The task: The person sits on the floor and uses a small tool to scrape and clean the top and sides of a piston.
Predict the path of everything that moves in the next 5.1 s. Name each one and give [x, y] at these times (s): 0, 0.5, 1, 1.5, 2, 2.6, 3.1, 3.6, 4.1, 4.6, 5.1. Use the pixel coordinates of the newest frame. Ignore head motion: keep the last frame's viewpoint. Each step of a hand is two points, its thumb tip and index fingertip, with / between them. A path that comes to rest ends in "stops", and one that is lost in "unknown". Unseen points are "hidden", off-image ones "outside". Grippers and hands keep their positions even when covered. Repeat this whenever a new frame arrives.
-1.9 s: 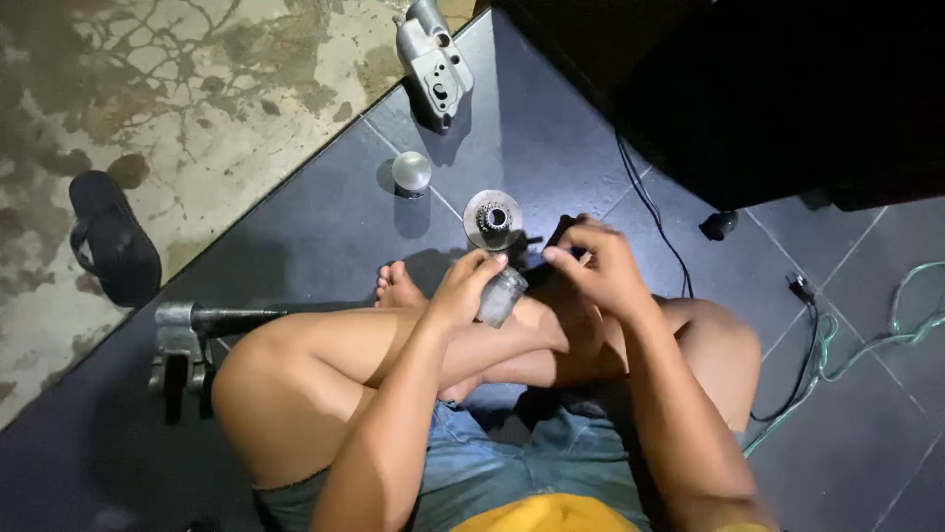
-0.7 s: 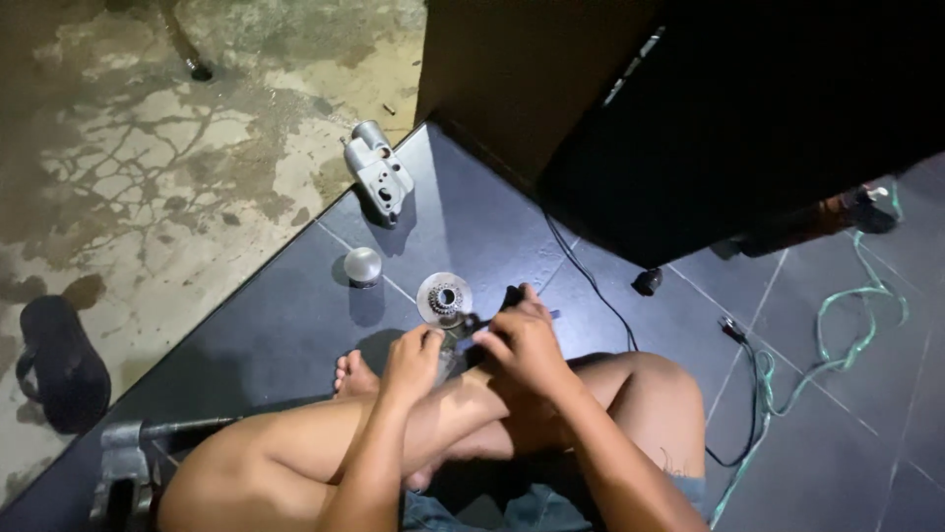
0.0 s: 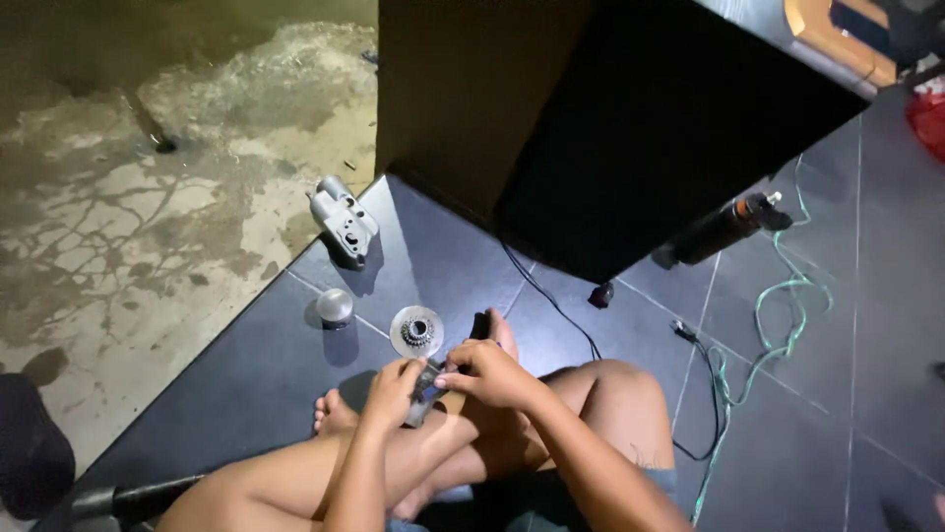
gray metal piston: [421, 396] [421, 387] [419, 399] [422, 407] [420, 412] [420, 407] [416, 407] [412, 413] [415, 367] [416, 364] [427, 370]
small blue-handled brush: [440, 384] [436, 374] [451, 356] [440, 390] [446, 359] [450, 352] [437, 391] [455, 361] [444, 380] [474, 346] [454, 373]
left hand: [420, 359]/[420, 367] [413, 354]/[414, 371] [405, 369]/[414, 378] [413, 370]/[419, 387] [412, 373]/[419, 385] [413, 370]/[421, 383] [409, 375]/[414, 370] [403, 378]/[407, 387] [442, 390]/[416, 325] [446, 384]/[417, 337] [446, 390]/[421, 345]
right hand: [442, 379]/[459, 373] [435, 370]/[453, 364] [446, 361]/[458, 361] [438, 387]/[454, 379] [441, 358]/[459, 350] [442, 360]/[461, 351] [432, 387]/[454, 380] [443, 367]/[462, 364] [443, 376]/[462, 368] [461, 350]/[480, 348] [446, 377]/[463, 374]

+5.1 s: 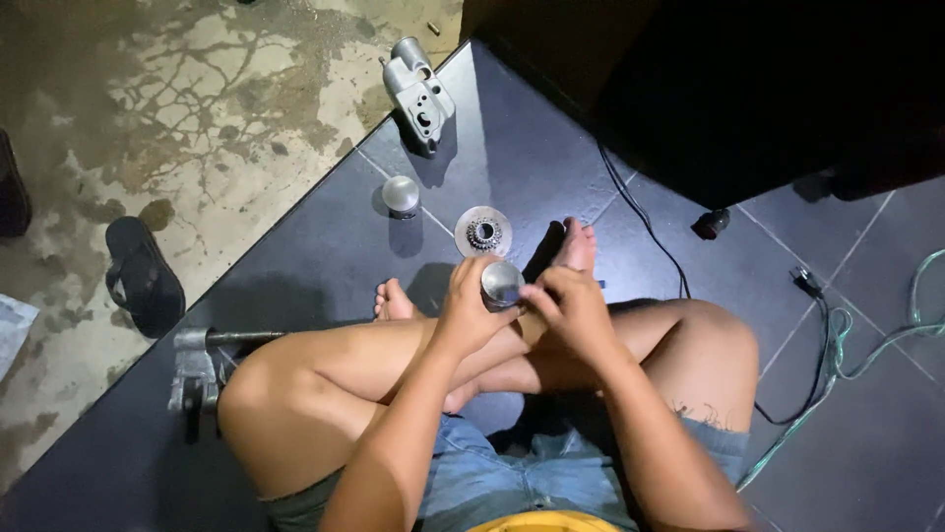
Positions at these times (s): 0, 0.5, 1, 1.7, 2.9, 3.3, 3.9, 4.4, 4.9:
small blue-handled brush: [529, 294] [524, 298] [528, 285] [530, 296] [528, 296] [545, 282] [530, 298] [533, 296] [539, 280]
left hand: [518, 310]/[498, 258] [517, 315]/[510, 264] [521, 318]/[513, 267] [521, 316]/[515, 271] [532, 312]/[512, 270] [536, 312]/[513, 262] [532, 317]/[522, 271] stops
right hand: [520, 297]/[538, 296] [525, 279]/[543, 289] [533, 267]/[551, 279] [525, 287]/[544, 296] [530, 288]/[541, 296] [537, 268]/[549, 284] [525, 291]/[538, 299] [528, 303]/[538, 293] [531, 292]/[547, 301]

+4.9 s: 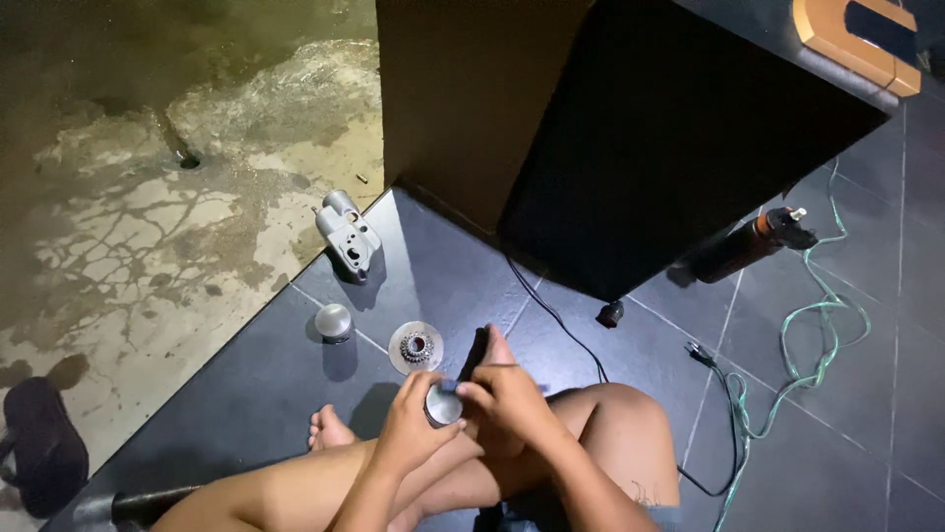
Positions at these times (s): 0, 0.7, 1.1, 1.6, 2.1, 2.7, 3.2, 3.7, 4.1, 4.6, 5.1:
gray metal piston: [443, 405] [442, 400] [441, 393] [437, 389] [439, 387] [440, 392] [436, 389] [436, 387] [437, 381] [439, 389] [485, 436]
small blue-handled brush: [464, 386] [473, 384] [466, 389] [471, 378] [467, 398] [467, 406] [466, 390] [467, 388] [469, 372] [462, 390] [502, 435]
left hand: [461, 423]/[443, 379] [460, 421]/[443, 377] [454, 412]/[437, 368] [456, 408]/[437, 369] [455, 408]/[436, 367] [448, 414]/[441, 371] [456, 411]/[433, 366] [449, 410]/[436, 363] [456, 406]/[435, 361] [463, 407]/[444, 365] [509, 451]/[488, 403]
right hand: [457, 399]/[475, 406] [469, 388]/[481, 396] [464, 393]/[473, 395] [470, 381]/[483, 385] [468, 398]/[474, 399] [464, 409]/[476, 412] [463, 394]/[470, 395] [467, 389]/[475, 383] [468, 373]/[479, 372] [464, 388]/[475, 392] [507, 438]/[529, 442]

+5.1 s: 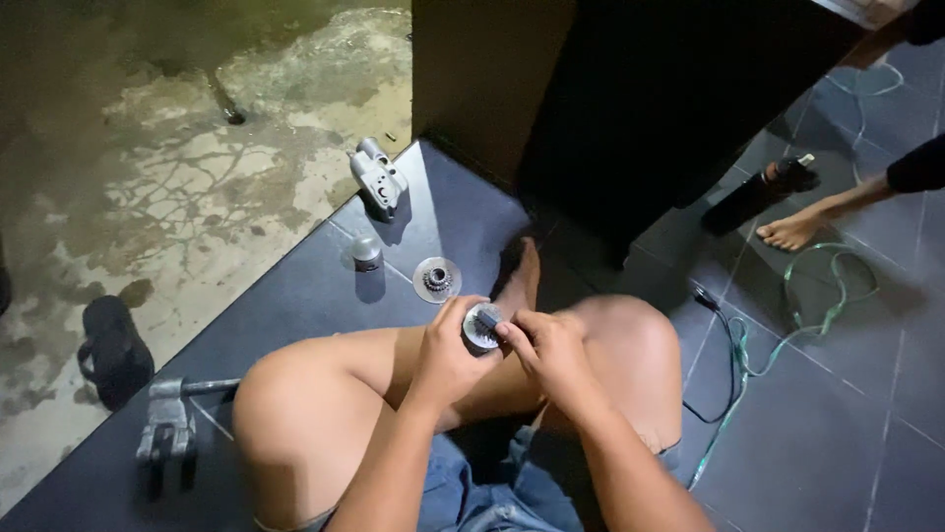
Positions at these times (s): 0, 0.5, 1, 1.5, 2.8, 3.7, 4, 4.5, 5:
gray metal piston: [481, 327] [461, 326] [434, 273] [421, 285] [424, 283] [427, 281] [427, 279] [428, 272] [431, 272]
small blue-handled brush: [496, 327] [484, 338] [456, 278] [461, 280] [471, 274] [473, 268] [474, 263] [474, 263] [471, 278]
left hand: [502, 341]/[484, 299] [481, 351]/[471, 304] [462, 294]/[440, 251] [448, 308]/[430, 264] [448, 305]/[433, 264] [450, 301]/[434, 262] [450, 300]/[432, 261] [453, 295]/[433, 253] [454, 289]/[432, 249]
right hand: [500, 327]/[519, 336] [476, 342]/[494, 340] [452, 278]/[469, 285] [451, 286]/[473, 284] [462, 278]/[487, 278] [464, 270]/[490, 272] [463, 271]/[488, 270] [462, 267]/[488, 266] [463, 290]/[485, 281]

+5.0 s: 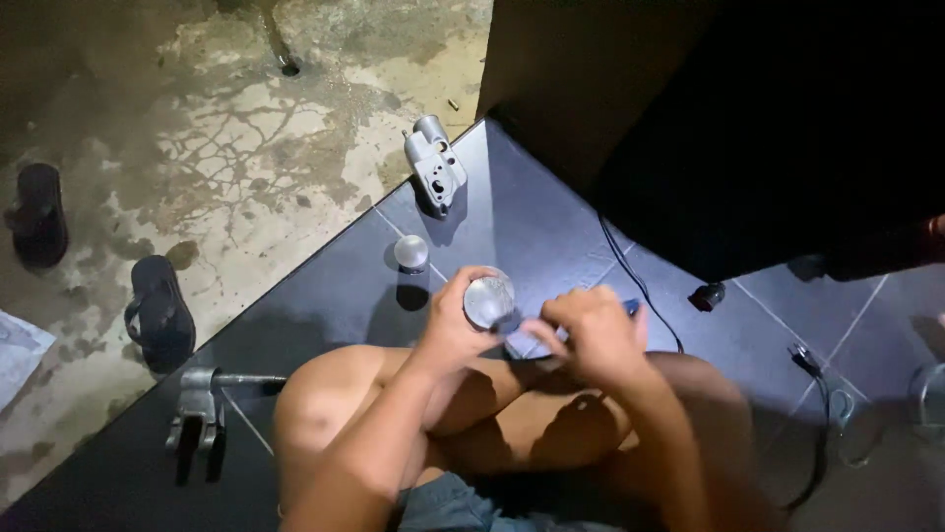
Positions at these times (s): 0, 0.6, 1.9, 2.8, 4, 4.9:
small blue-handled brush: [537, 318] [544, 308] [521, 341] [531, 322] [542, 299] [547, 301]
left hand: [513, 324]/[492, 274] [517, 326]/[492, 275] [513, 332]/[499, 280] [513, 331]/[509, 286] [514, 332]/[508, 284] [521, 323]/[501, 275]
right hand: [528, 332]/[555, 324] [529, 315]/[560, 318] [507, 351]/[534, 340] [516, 328]/[547, 329] [530, 298]/[558, 306] [538, 309]/[562, 306]

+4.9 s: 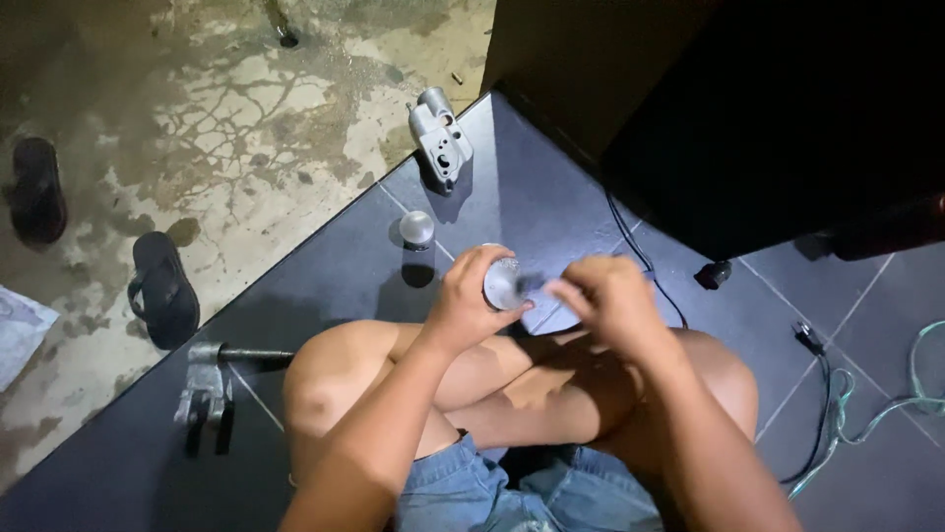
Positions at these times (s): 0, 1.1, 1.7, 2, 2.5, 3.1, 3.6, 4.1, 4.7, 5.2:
gray metal piston: [505, 284] [491, 291] [493, 290] [497, 292] [496, 292] [495, 298] [504, 301] [515, 305] [516, 315] [502, 307]
small blue-handled brush: [555, 282] [546, 280] [543, 282] [551, 286] [551, 290] [543, 294] [547, 309] [545, 355] [554, 376] [550, 340]
left hand: [528, 305]/[509, 256] [477, 278]/[503, 259] [480, 277]/[501, 261] [485, 277]/[503, 261] [484, 276]/[504, 262] [478, 272]/[507, 264] [484, 273]/[516, 270] [489, 271]/[526, 268] [489, 280]/[524, 278] [482, 283]/[505, 274]
right hand: [547, 290]/[571, 287] [535, 292]/[562, 288] [532, 293]/[561, 290] [540, 294]/[566, 290] [537, 302]/[565, 291] [535, 304]/[554, 296] [539, 311]/[556, 305] [537, 364]/[558, 350] [544, 388]/[566, 377] [545, 345]/[561, 340]

